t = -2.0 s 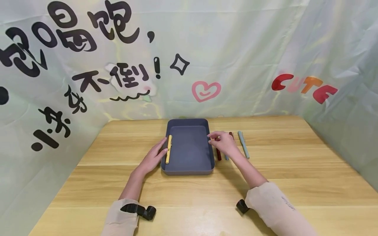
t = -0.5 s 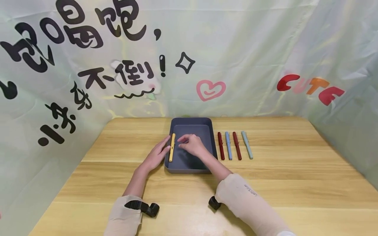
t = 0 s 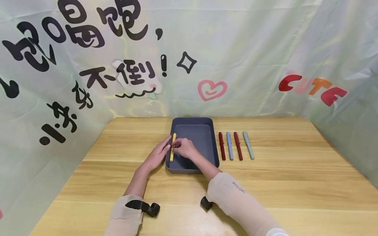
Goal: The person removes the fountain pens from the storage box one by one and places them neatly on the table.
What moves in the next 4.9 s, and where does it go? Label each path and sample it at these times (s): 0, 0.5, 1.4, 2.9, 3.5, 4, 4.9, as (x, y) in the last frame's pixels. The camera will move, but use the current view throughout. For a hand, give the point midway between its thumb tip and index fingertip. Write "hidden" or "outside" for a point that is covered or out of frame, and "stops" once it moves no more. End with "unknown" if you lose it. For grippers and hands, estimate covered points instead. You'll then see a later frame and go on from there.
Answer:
yellow fountain pen: (173, 147) (174, 147) (183, 148) (188, 148) (191, 146) (194, 146) (201, 143)
right hand: (175, 148) (174, 150) (182, 153) (189, 151) (192, 150) (195, 150) (203, 147)

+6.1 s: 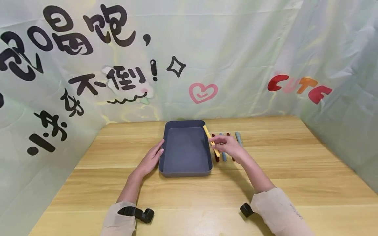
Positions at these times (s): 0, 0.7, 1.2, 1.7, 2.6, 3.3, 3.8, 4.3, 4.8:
yellow fountain pen: (211, 141) (223, 140) (235, 139) (246, 138) (252, 142) (250, 144) stops
right hand: (214, 144) (226, 143) (238, 142) (249, 141) (255, 143) (253, 145) stops

